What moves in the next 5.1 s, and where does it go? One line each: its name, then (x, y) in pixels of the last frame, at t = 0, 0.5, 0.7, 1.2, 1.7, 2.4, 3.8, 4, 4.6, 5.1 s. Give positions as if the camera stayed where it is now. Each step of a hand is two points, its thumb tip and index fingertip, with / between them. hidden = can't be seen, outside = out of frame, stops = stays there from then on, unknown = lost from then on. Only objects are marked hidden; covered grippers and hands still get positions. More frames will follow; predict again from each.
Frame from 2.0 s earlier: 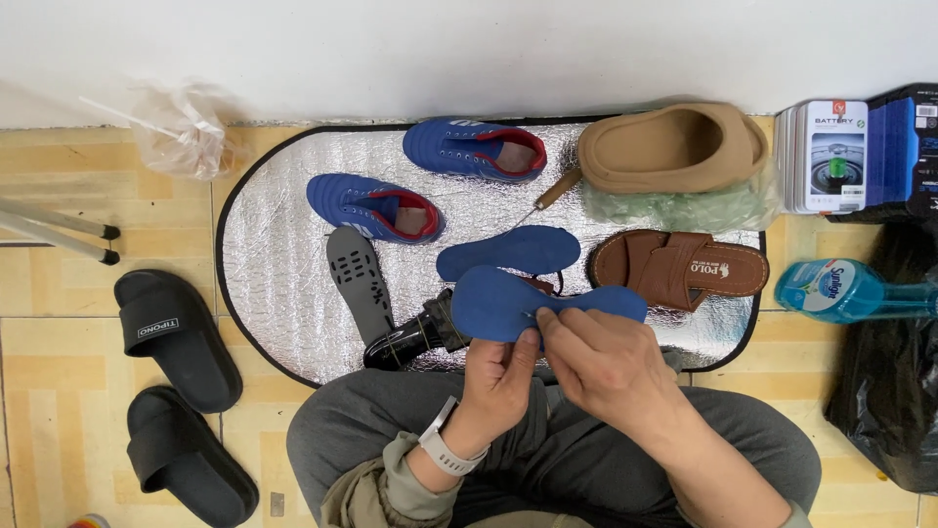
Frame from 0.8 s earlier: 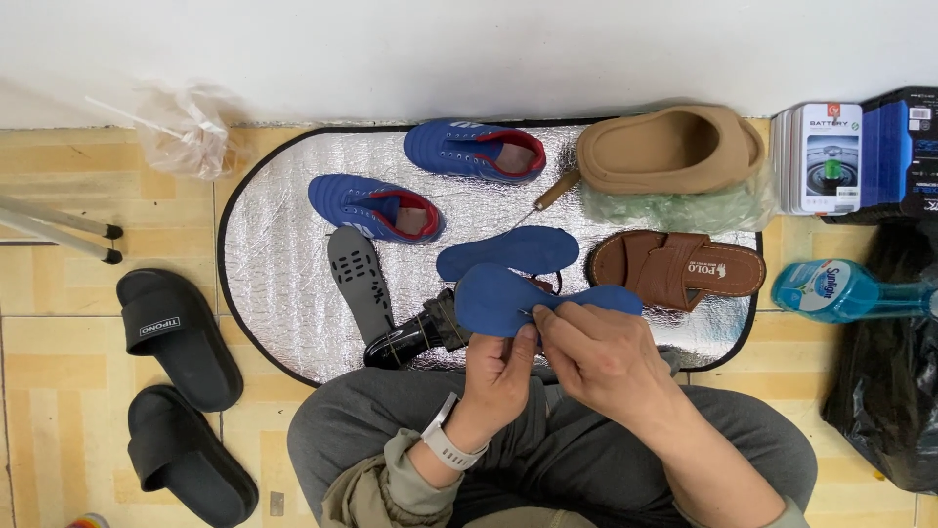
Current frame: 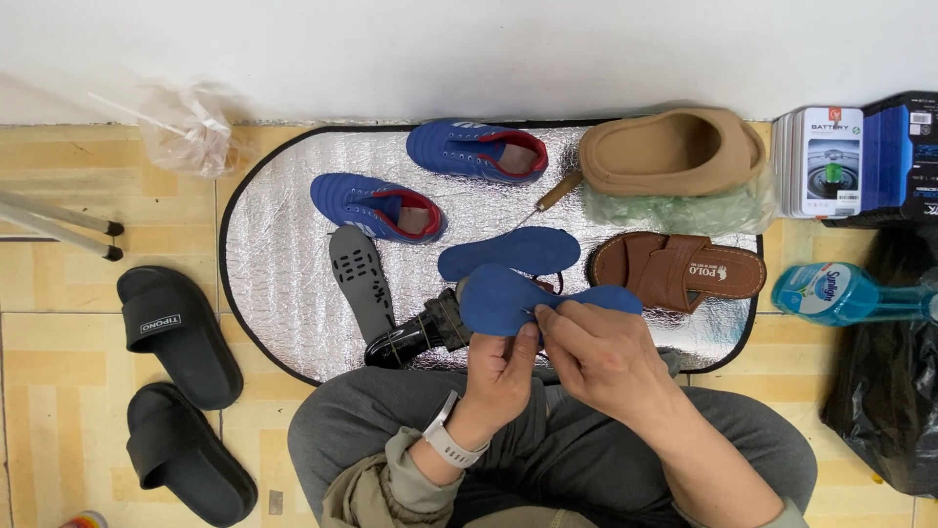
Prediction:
left hand: (535, 333)/(544, 314) (541, 334)/(539, 300) (539, 332)/(535, 302) (531, 331)/(545, 315) (530, 331)/(541, 315) (540, 336)/(535, 295) (530, 327)/(543, 313) (533, 331)/(532, 289) (530, 334)/(532, 298) (527, 331)/(532, 298)

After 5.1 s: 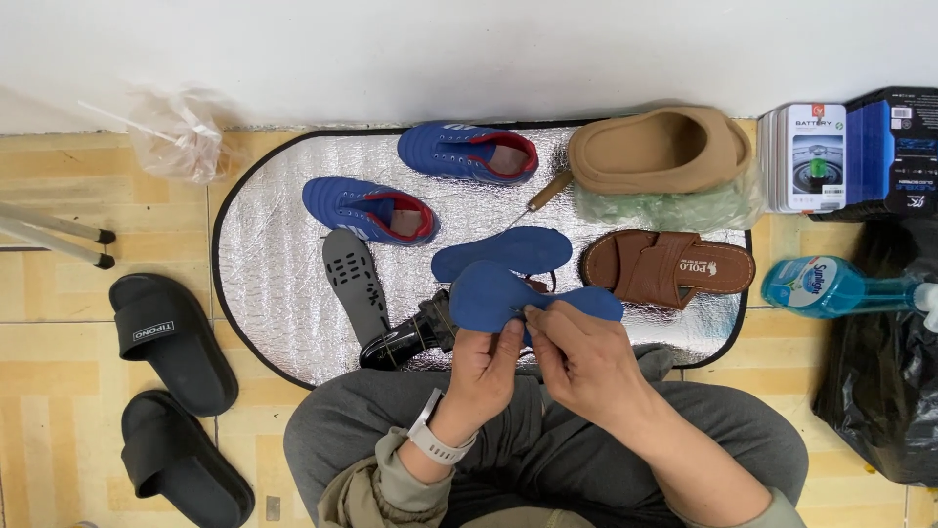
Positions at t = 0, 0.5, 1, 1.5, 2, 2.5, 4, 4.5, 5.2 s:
blue insole: (528, 298) (524, 293) (524, 293) (525, 325) (505, 335) (502, 332) (502, 358) (490, 364) (492, 358)
metal tool with light wooden handle: (522, 311) (522, 307) (522, 304) (571, 296) (552, 293) (570, 281) (624, 294) (607, 302) (612, 291)
left hand: (517, 330)/(521, 297) (519, 326)/(520, 291) (515, 327)/(516, 290) (519, 327)/(533, 297) (504, 303)/(514, 351) (483, 293)/(519, 331) (483, 322)/(540, 341) (486, 319)/(519, 362) (496, 314)/(528, 361)
right hand: (535, 322)/(526, 337) (536, 317)/(525, 323) (533, 314)/(520, 317) (572, 302)/(563, 296) (557, 296)/(542, 293) (577, 287)/(564, 273) (574, 336)/(556, 318) (564, 328)/(542, 337) (572, 308)/(552, 330)

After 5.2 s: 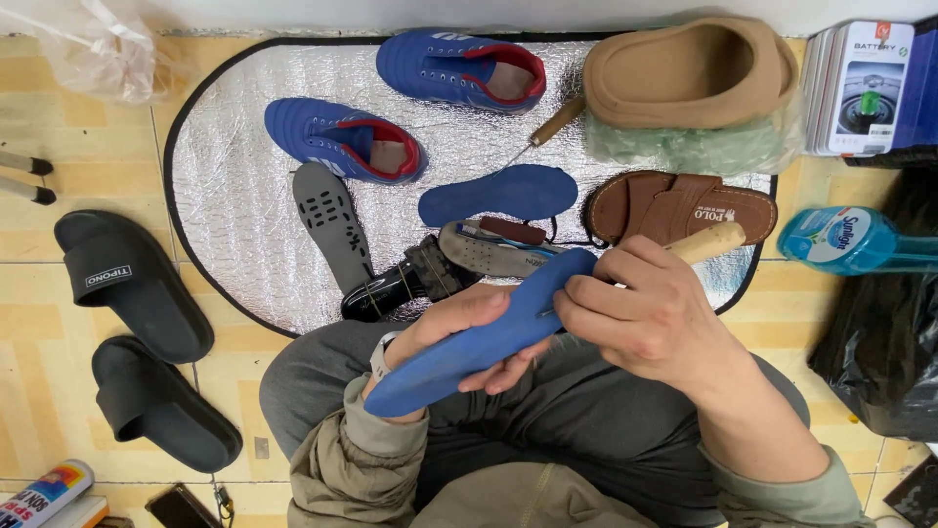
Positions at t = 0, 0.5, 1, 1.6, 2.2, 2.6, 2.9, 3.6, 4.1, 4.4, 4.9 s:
blue insole: (487, 336) (488, 335) (484, 341) (480, 344) (479, 343) (484, 341) (484, 342) (484, 345) (504, 326) (510, 328) (516, 328)
metal tool with light wooden handle: (642, 273) (645, 275) (644, 276) (638, 277) (634, 275) (635, 277) (636, 276) (639, 281) (649, 279) (648, 295) (656, 291)
left hand: (494, 286)/(529, 338) (494, 284)/(524, 338) (500, 291)/(523, 343) (496, 290)/(522, 344) (488, 299)/(520, 349) (494, 290)/(516, 347) (495, 294)/(514, 347) (496, 292)/(530, 340) (488, 292)/(544, 314) (489, 288)/(545, 325) (484, 297)/(545, 333)
right hand: (591, 295)/(560, 311) (600, 294)/(565, 319) (593, 296)/(570, 313) (601, 287)/(575, 321) (594, 288)/(549, 314) (596, 287)/(550, 313) (598, 285)/(556, 314) (597, 307)/(564, 320) (607, 296)/(580, 281) (608, 289)/(563, 303) (599, 290)/(577, 300)

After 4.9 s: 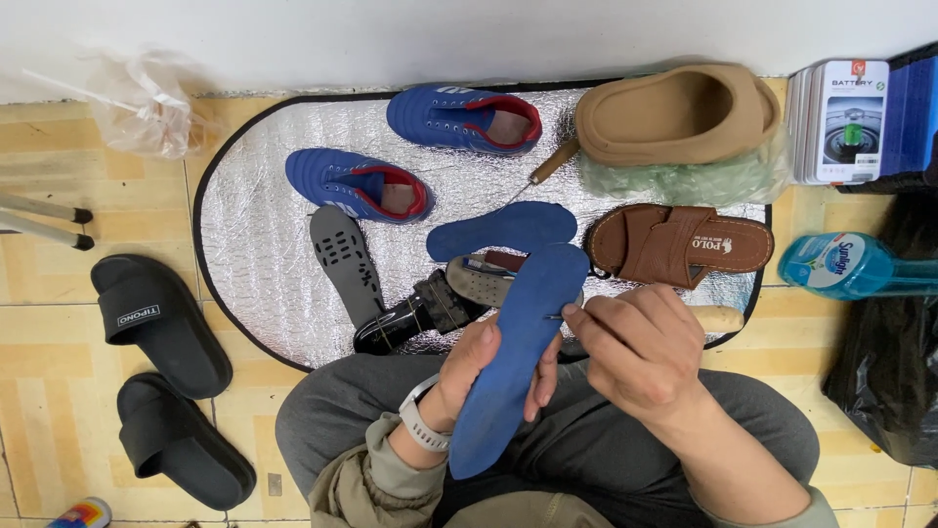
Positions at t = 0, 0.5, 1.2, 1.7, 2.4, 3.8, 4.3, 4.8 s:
blue insole: (516, 355) (516, 358) (513, 365) (512, 369) (512, 366) (492, 354) (488, 353) (489, 363)
metal tool with light wooden handle: (642, 317) (644, 318) (636, 328) (633, 324) (651, 304) (627, 295) (644, 326) (630, 275)
left hand: (485, 326)/(544, 359) (485, 323)/(548, 351) (482, 327)/(542, 361) (481, 327)/(540, 360) (479, 323)/(537, 367) (470, 304)/(534, 320) (466, 304)/(526, 327) (474, 309)/(532, 340)
right hand: (589, 317)/(571, 326) (576, 320)/(565, 326) (558, 335)/(557, 345) (550, 334)/(554, 345) (577, 300)/(573, 323) (631, 296)/(598, 266) (664, 345)/(617, 320) (644, 293)/(603, 275)

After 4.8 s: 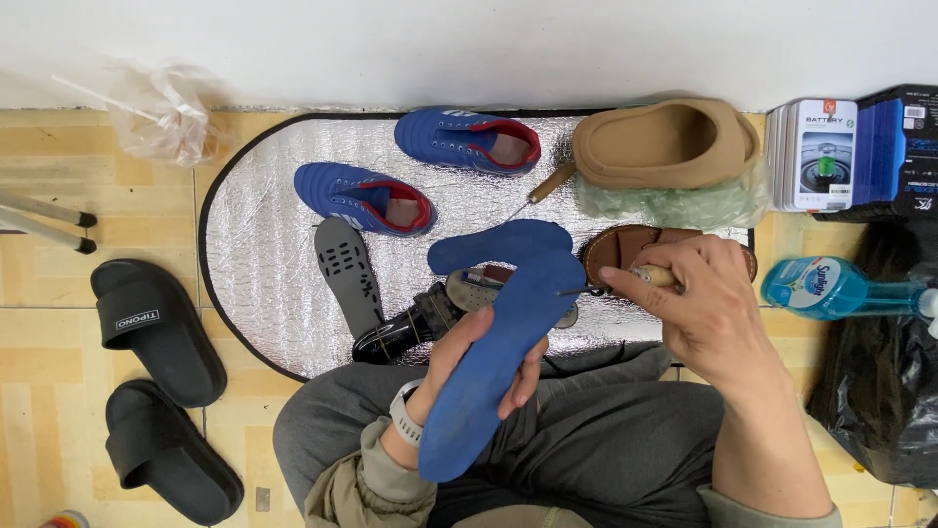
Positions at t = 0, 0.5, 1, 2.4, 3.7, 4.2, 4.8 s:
blue insole: (497, 361) (493, 363) (489, 367) (491, 364) (499, 352) (510, 340) (505, 348)
metal tool with light wooden handle: (630, 279) (616, 285) (602, 288) (609, 280) (600, 280) (597, 285) (586, 293)
left hand: (483, 308)/(538, 340) (488, 308)/(537, 340) (486, 309)/(533, 341) (484, 309)/(537, 337) (482, 302)/(537, 317) (481, 289)/(548, 332) (483, 292)/(547, 309)
right hand: (643, 296)/(606, 279) (653, 283)/(626, 262) (627, 283)/(600, 268) (665, 248)/(612, 266) (638, 253)/(609, 271) (622, 260)/(605, 275) (610, 276)/(592, 290)

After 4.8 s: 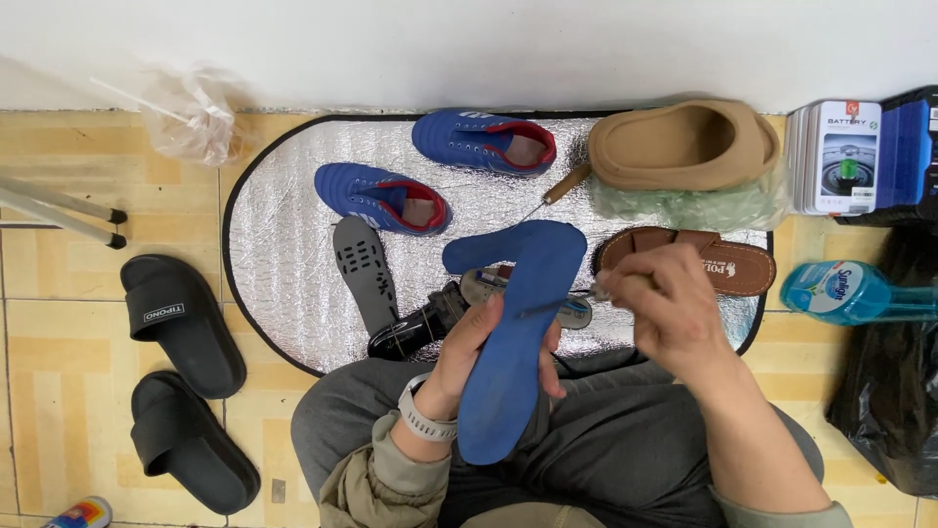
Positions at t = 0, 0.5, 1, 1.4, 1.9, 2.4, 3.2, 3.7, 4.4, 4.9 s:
metal tool with light wooden handle: (598, 293) (585, 299) (582, 299) (578, 298) (578, 296) (578, 295) (573, 298) (571, 299) (554, 321) (554, 322)
left hand: (495, 290)/(559, 308) (489, 289)/(552, 289) (491, 287)/(553, 281) (498, 283)/(555, 292) (499, 283)/(559, 299) (499, 283)/(563, 310) (500, 285)/(562, 313) (504, 288)/(566, 307) stops
right hand: (622, 276)/(603, 290) (612, 278)/(584, 296) (607, 281)/(584, 293) (609, 280)/(573, 292) (611, 276)/(573, 291) (613, 271)/(574, 287) (605, 272)/(570, 291) (602, 275)/(566, 294) (577, 298)/(540, 316) (577, 304)/(542, 315)

